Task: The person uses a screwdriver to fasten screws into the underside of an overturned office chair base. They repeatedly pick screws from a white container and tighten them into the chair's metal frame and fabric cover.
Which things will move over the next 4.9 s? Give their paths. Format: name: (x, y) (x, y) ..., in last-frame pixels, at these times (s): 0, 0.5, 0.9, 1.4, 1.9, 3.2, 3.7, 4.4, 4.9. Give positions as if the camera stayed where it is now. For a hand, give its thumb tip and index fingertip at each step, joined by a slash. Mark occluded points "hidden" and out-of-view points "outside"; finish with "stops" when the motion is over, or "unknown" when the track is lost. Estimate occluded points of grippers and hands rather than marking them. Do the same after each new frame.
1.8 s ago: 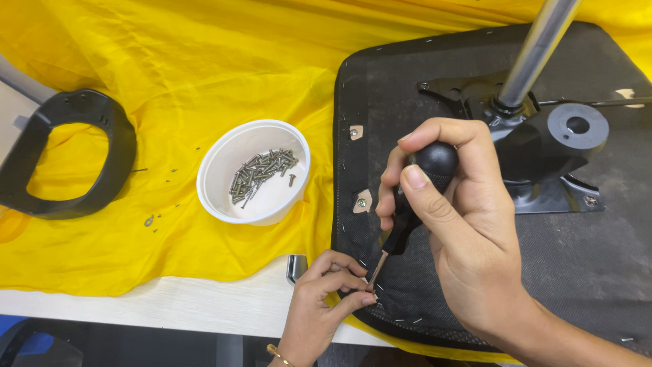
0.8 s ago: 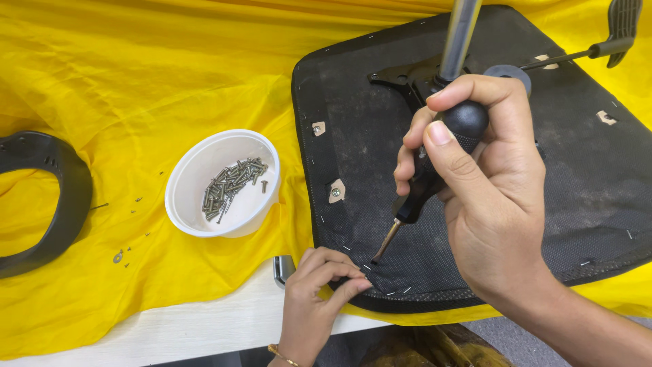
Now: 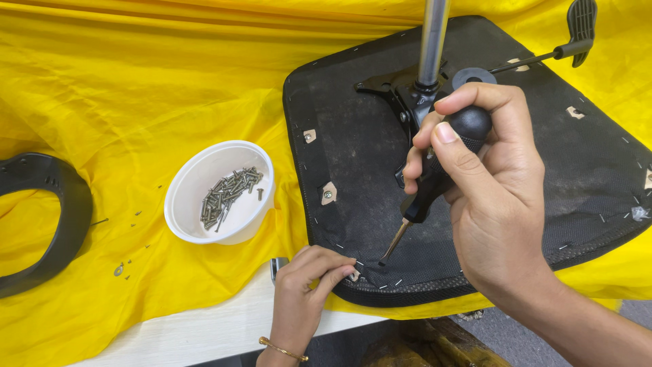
black-handled screwdriver: (429, 188) (427, 189) (406, 198) (382, 205) (369, 216) (356, 216) (357, 210) (324, 211) (339, 191)
left hand: (350, 268)/(351, 261) (348, 267)/(349, 262) (351, 275)/(352, 267) (362, 280)/(351, 267) (362, 278)/(351, 267) (366, 286)/(354, 269) (364, 279)/(354, 271) (366, 273)/(355, 268) (367, 279)/(359, 267)
right hand: (444, 128)/(447, 110) (436, 130)/(442, 111) (415, 145)/(423, 124) (380, 153)/(389, 134) (357, 184)/(366, 163) (320, 213)/(337, 171) (327, 222)/(334, 169) (321, 243)/(263, 160) (331, 214)/(295, 149)

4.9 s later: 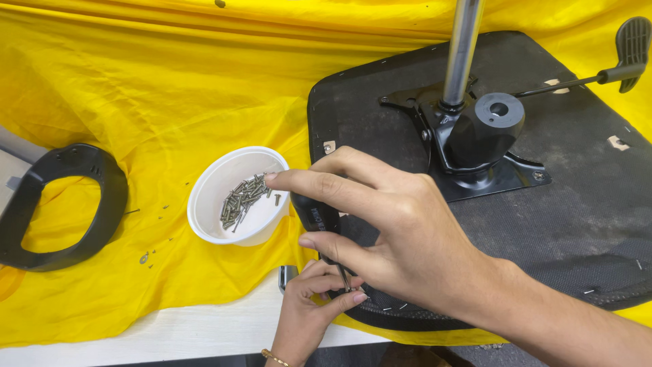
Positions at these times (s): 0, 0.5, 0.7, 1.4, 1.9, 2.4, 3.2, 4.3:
black-handled screwdriver: (324, 225) (312, 252) (317, 251) (323, 238) (322, 245) (313, 254) (298, 265) (326, 249)
left hand: (364, 300)/(358, 287) (360, 295)/(346, 285) (359, 294)/(344, 284) (356, 295)/(341, 283) (354, 299)/(338, 292) (351, 296)/(341, 283) (350, 291)/(339, 278) (357, 295)/(347, 284)
right hand: (315, 246)/(280, 181) (310, 284)/(257, 223) (301, 287)/(269, 218) (306, 259)/(278, 187) (299, 274)/(273, 206) (299, 289)/(271, 221) (275, 293)/(232, 235) (288, 276)/(298, 215)

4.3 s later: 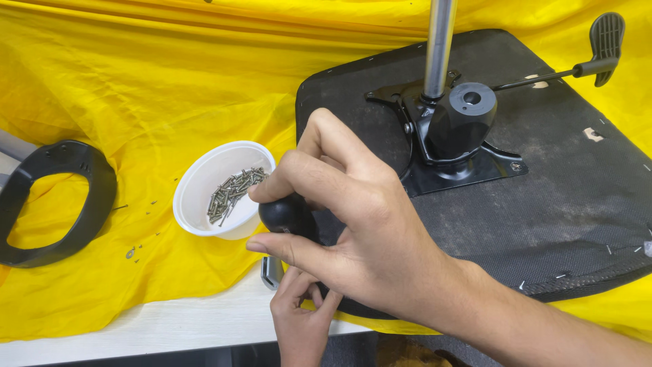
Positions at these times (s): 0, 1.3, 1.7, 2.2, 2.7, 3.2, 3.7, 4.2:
black-handled screwdriver: (294, 226) (297, 220) (304, 221) (295, 238) (296, 231) (318, 227) (372, 175) (366, 201)
left hand: (342, 287)/(332, 276) (344, 277)/(322, 276) (337, 275)/(323, 278) (326, 288)/(330, 274) (350, 275)/(336, 268) (344, 278)/(331, 266) (348, 292)/(343, 273) (343, 283)/(327, 260)
right hand: (258, 252)/(267, 193) (297, 231)/(271, 195) (277, 239)/(276, 195) (277, 267)/(257, 219) (286, 243)/(258, 212) (280, 246)/(296, 184) (354, 171)/(381, 129) (384, 255)/(370, 256)

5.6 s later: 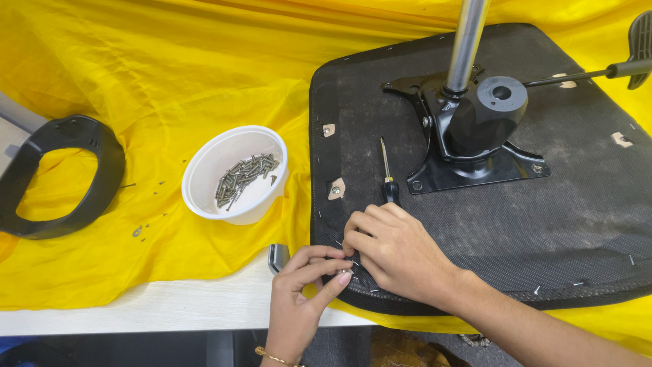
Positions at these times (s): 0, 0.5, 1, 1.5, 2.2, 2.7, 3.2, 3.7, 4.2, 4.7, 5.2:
left hand: (348, 278)/(349, 266) (353, 272)/(329, 256) (354, 273)/(331, 248) (359, 277)/(338, 251) (362, 280)/(337, 250) (359, 273)/(337, 249) (360, 279)/(335, 250) (355, 274)/(337, 251) (352, 277)/(335, 252) (346, 279)/(334, 252) (352, 271)/(334, 254)

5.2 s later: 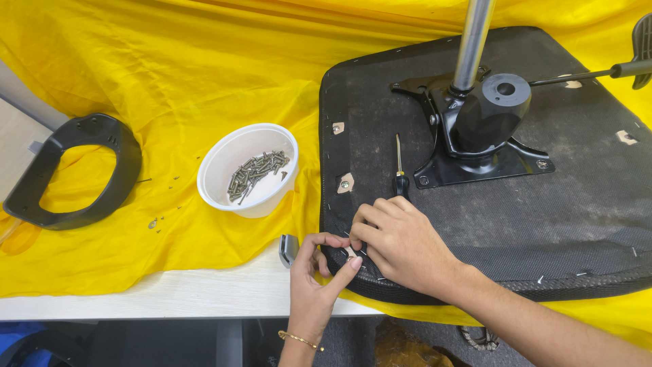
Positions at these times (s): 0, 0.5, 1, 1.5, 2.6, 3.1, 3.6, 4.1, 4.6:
left hand: (359, 264)/(341, 248) (361, 259)/(341, 246) (354, 268)/(340, 248) (352, 250)/(341, 248) (359, 269)/(340, 247) (349, 249)/(340, 246) (355, 249)/(342, 244) (356, 267)/(335, 245) (347, 263)/(338, 249)

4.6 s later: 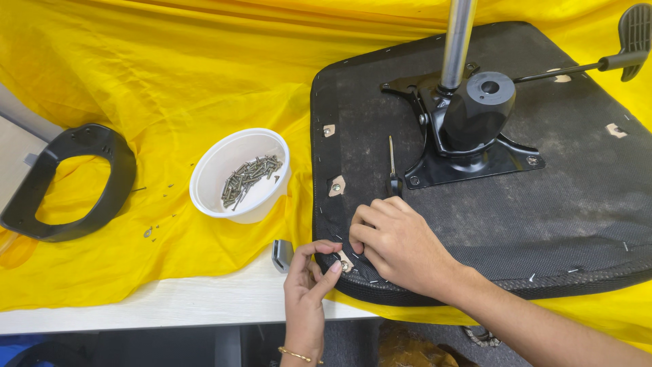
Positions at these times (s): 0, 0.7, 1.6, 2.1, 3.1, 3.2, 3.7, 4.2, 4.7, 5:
black-handled screwdriver: (395, 187) (395, 187) (399, 193) (401, 192) (398, 177) (385, 161) (352, 186) (334, 219) (322, 232) (301, 227)
left hand: (341, 266)/(332, 252) (353, 259)/(333, 249) (347, 263)/(330, 255) (353, 267)/(334, 258) (349, 270)/(342, 266) (345, 268)/(341, 262) (351, 274)/(335, 261) (350, 272)/(334, 259) (350, 272)/(326, 262) (351, 271)/(332, 260)
right hand: (364, 245)/(366, 248) (367, 244)/(368, 247) (389, 248)/(387, 232) (398, 215)/(394, 209) (395, 199)/(416, 179) (390, 178)/(421, 147) (345, 194)/(352, 104) (334, 244)/(314, 166) (333, 263)/(281, 193) (307, 255)/(255, 200)

